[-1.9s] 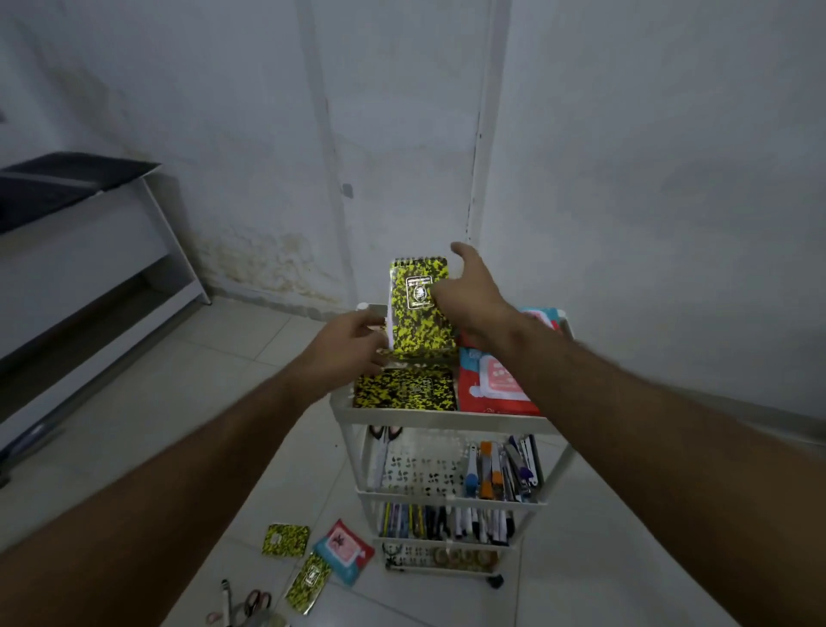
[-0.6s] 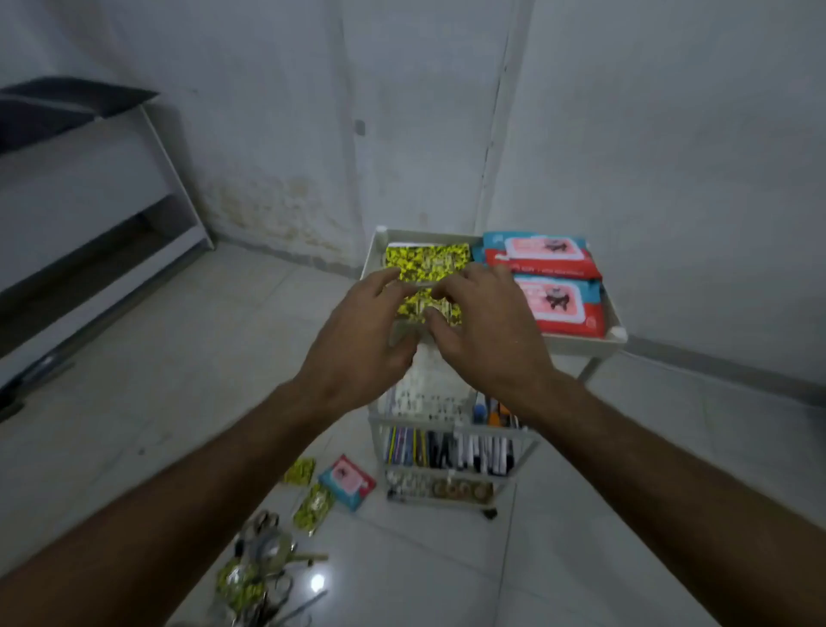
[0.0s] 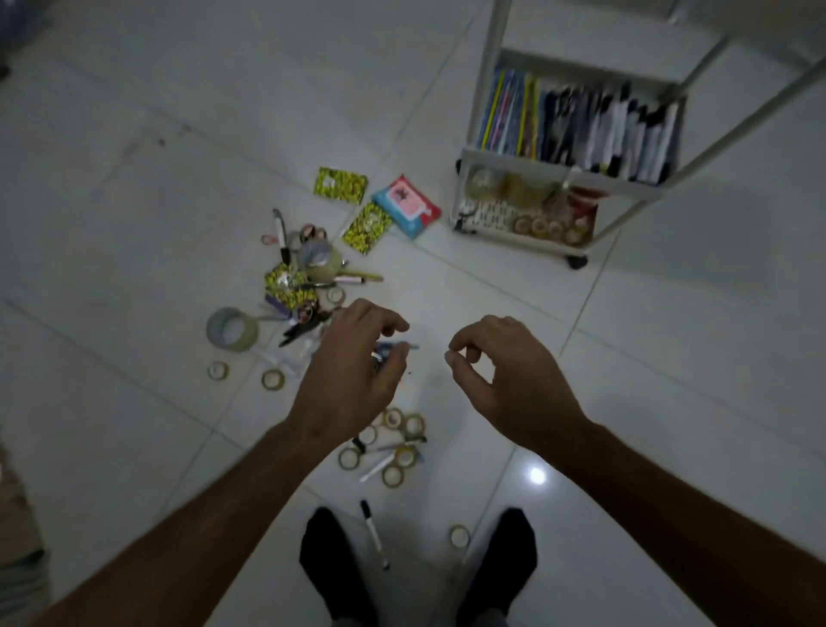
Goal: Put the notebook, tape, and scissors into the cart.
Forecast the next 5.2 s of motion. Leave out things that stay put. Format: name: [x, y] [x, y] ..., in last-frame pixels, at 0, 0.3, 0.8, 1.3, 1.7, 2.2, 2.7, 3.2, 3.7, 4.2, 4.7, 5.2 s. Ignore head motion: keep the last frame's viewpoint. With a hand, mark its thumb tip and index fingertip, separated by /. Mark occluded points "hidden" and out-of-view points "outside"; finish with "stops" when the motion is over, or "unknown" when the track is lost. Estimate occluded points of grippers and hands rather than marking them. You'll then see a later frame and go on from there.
small yellow tape roll: [392, 419] [392, 419] [394, 420] [402, 373] [398, 399] [401, 397] [405, 403] [424, 386] [494, 277] [511, 221] [506, 221] [499, 221]
small yellow tape roll: [413, 425] [413, 425] [411, 428] [426, 409] [412, 463] [409, 464] [411, 469] [453, 408] [542, 290] [562, 257] [535, 217] [527, 224]
small yellow tape roll: [407, 455] [407, 455] [407, 455] [407, 455] [407, 455] [404, 461] [406, 465] [445, 400] [533, 281] [553, 250] [531, 213] [521, 220]
left hand: [402, 343]/[402, 333] [380, 416]/[383, 409] [392, 433]/[395, 410] [406, 385]/[403, 362] [397, 406]/[402, 382] [399, 403]/[405, 376] [404, 406]/[409, 379] [422, 390]/[429, 365] [497, 288]/[498, 257] [512, 221]/[510, 217] [507, 224]/[499, 231] [494, 227]/[497, 225]
right hand: [451, 357]/[454, 356] [418, 416]/[420, 410] [417, 419]/[422, 419] [430, 401]/[431, 396] [411, 458]/[410, 451] [408, 455]/[404, 449] [409, 460]/[406, 456] [454, 398]/[452, 391] [543, 281]/[543, 277] [561, 250]/[564, 243] [534, 210]/[541, 206] [523, 212]/[537, 196]

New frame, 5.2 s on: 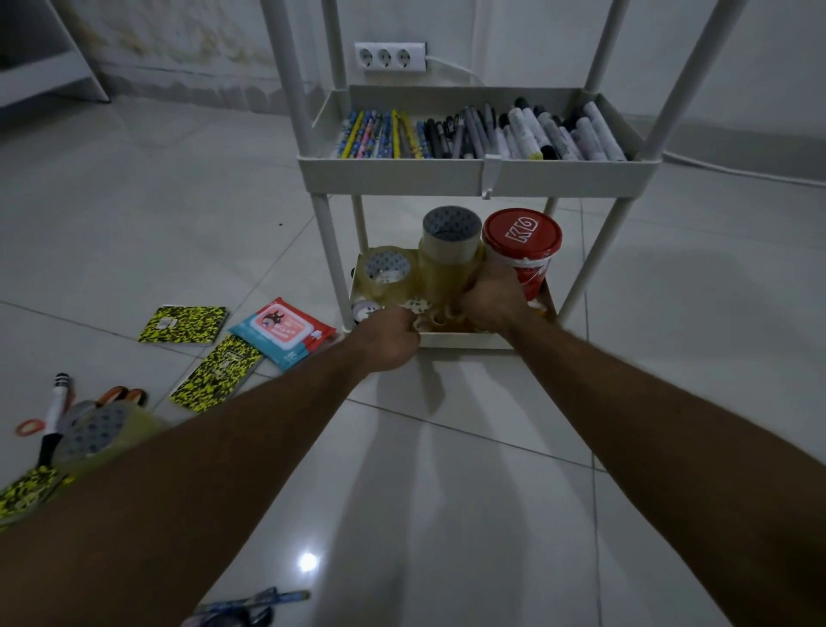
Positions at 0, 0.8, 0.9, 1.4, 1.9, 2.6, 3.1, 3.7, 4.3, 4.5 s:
black and green scissors: hidden outside outside outside outside outside [203, 553] [348, 390] [364, 203] [355, 178]
black and blue scissors: outside outside outside outside outside outside [305, 497] [359, 418] [382, 223] [376, 201]
clear pen with black cap: outside outside outside outside [334, 591] [403, 557] [399, 454] [464, 390] [498, 131] [483, 83]
left hand: [410, 328]/[416, 329] [255, 558]/[262, 549] [220, 601]/[224, 595] outside outside outside [218, 516]/[224, 499] [346, 345]/[362, 341] [359, 153]/[378, 159] [346, 132]/[365, 137]
right hand: [447, 300]/[460, 277] [306, 610]/[299, 608] outside outside [267, 568]/[254, 563] outside/[260, 613] [335, 499]/[341, 494] [416, 406]/[416, 391] [514, 53]/[488, 79] outside

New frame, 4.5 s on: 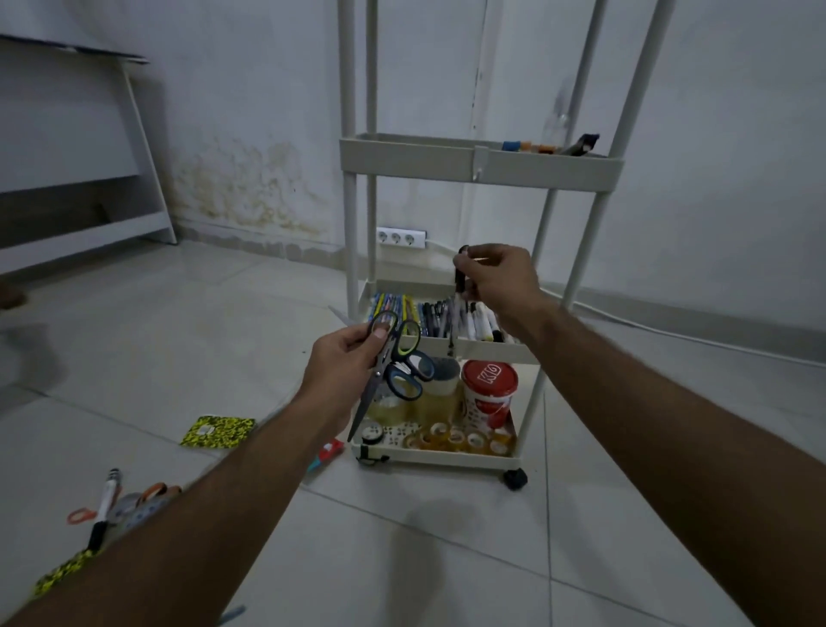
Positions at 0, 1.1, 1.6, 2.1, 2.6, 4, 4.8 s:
black and green scissors: [386, 356] [409, 311] [397, 151] [359, 81] [353, 74] outside [407, 125]
black and blue scissors: [396, 368] [424, 323] [542, 80] [482, 40] [422, 140] [404, 105] [404, 105]
left hand: [382, 330]/[391, 331] [403, 284]/[418, 287] [390, 115]/[401, 118] [355, 44]/[368, 69] [345, 34]/[357, 59] [404, 17]/[408, 1] [301, 215]/[317, 200]
right hand: [459, 260]/[463, 261] [443, 333]/[437, 315] [558, 113]/[556, 113] [502, 40]/[512, 41] [434, 139]/[434, 135] outside/[441, 11] [419, 115]/[405, 114]

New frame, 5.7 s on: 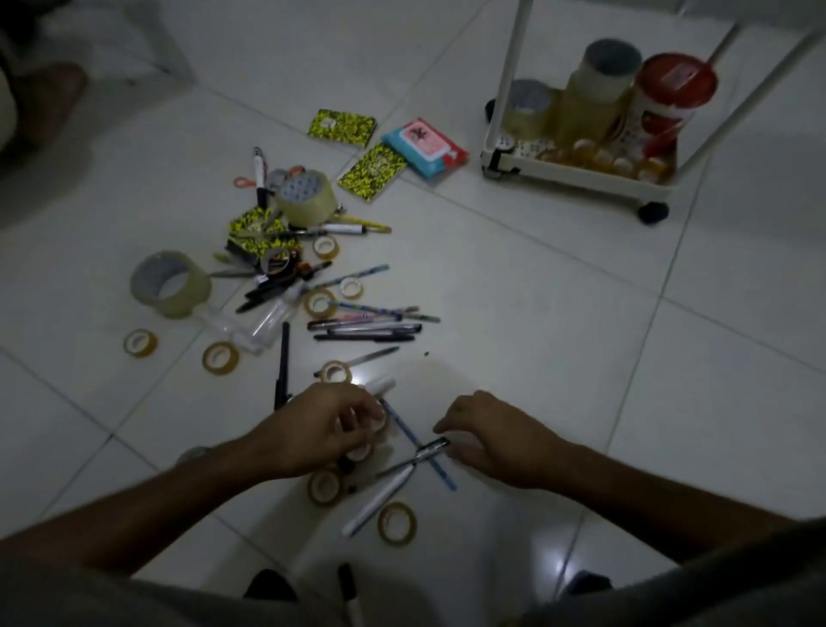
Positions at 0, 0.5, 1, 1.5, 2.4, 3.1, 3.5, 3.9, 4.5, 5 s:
clear pen with black cap: [403, 465] [402, 404] [341, 367] [342, 357] [325, 335] [277, 353] [278, 350] stops
white pen with black cap: [370, 330] [370, 330] [365, 326] [355, 325] [316, 349] [280, 362] [279, 359] stops
black pen: [364, 337] [364, 337] [364, 337] [352, 337] [328, 335] [300, 366] stops
translucent gray pen: [361, 359] [361, 359] [361, 359] [361, 359] [361, 359] [361, 359] [338, 336] [351, 305] [351, 293] [350, 284]
clear pen with black clip: [355, 324] [355, 324] [355, 324] [355, 324] [355, 324] [355, 324] [355, 324] [355, 324] [348, 322] [350, 302]
left hand: [371, 432]/[382, 417] [403, 417]/[409, 406] [347, 365]/[361, 359] [351, 329]/[366, 339] [325, 332]/[344, 324] [286, 340]/[296, 337] [285, 338]/[294, 335] stops
right hand: [447, 449]/[437, 431] [426, 390]/[420, 387] [408, 332]/[402, 331] [386, 342]/[378, 341] [367, 365]/[362, 360] [383, 330]/[390, 331] [390, 344]/[384, 342] [378, 325]/[367, 323] [368, 317]/[373, 325] [365, 308]/[367, 322]

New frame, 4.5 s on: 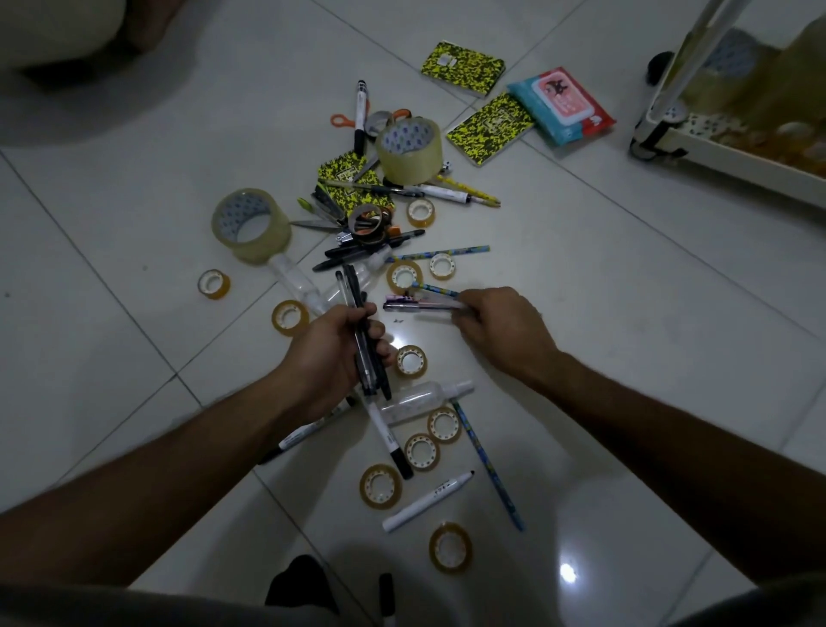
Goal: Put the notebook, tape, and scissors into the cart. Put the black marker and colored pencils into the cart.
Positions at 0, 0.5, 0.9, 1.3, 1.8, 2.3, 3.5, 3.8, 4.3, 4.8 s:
clear pen with black cap: [357, 328] [360, 326] [364, 326] [308, 330] [264, 349] [290, 326] outside outside outside outside
white pen with black cap: [355, 335] [357, 333] [360, 331] [303, 335] [260, 353] [288, 331] outside outside outside outside
black pen: [374, 346] [377, 346] [379, 347] [322, 348] [282, 367] [310, 345] outside outside outside outside
translucent gray pen: [461, 286] [463, 275] [500, 309] [437, 272] [416, 268] [393, 263] hidden hidden outside hidden
clear pen with black clip: [432, 306] [441, 286] [479, 304] [419, 284] [334, 329] [401, 256] hidden outside outside hidden
slim black marker: [356, 335] [356, 335] [356, 335] [356, 335] [352, 341] [395, 299] outside outside outside outside
left hand: [365, 311]/[378, 312] [366, 310]/[378, 309] [373, 310]/[385, 309] [311, 314]/[324, 312] [267, 333]/[278, 334] [293, 311]/[306, 310] outside outside outside outside
right hand: [457, 308]/[461, 317] [460, 298]/[457, 313] [484, 327]/[466, 331] [437, 303]/[424, 322] [366, 336]/[366, 341] [408, 299]/[414, 321] outside outside outside outside

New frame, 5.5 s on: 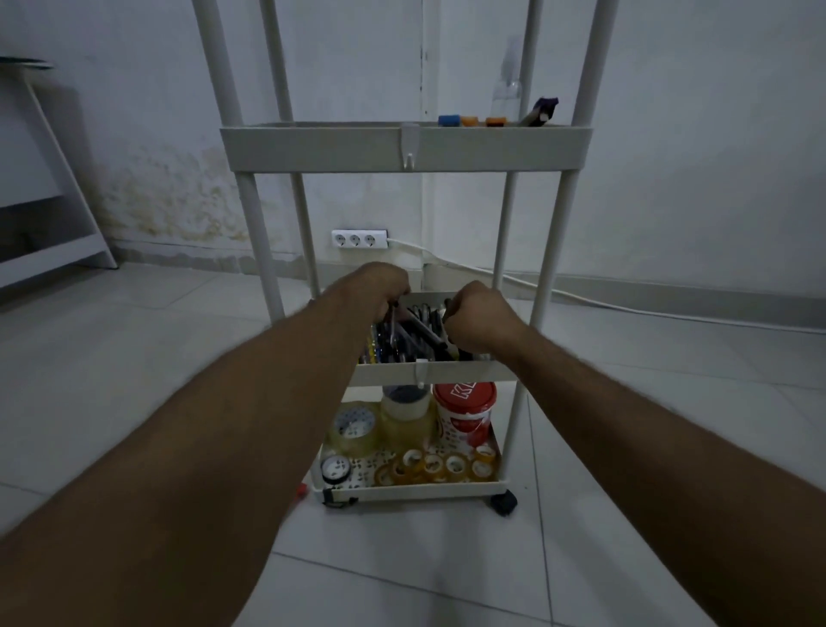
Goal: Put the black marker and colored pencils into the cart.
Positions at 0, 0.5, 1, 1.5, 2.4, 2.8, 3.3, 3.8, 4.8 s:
left hand: [398, 292]/[405, 299] [402, 300]/[405, 305] [375, 330]/[382, 332] [375, 315]/[379, 313] [401, 330]/[391, 331] [398, 325]/[391, 329] [416, 462]/[417, 430] outside outside
right hand: [456, 323]/[452, 322] [463, 326]/[453, 323] [423, 319]/[404, 308] [438, 323]/[430, 326] [442, 344]/[441, 358] [453, 355]/[443, 355] [425, 453]/[412, 439] outside outside

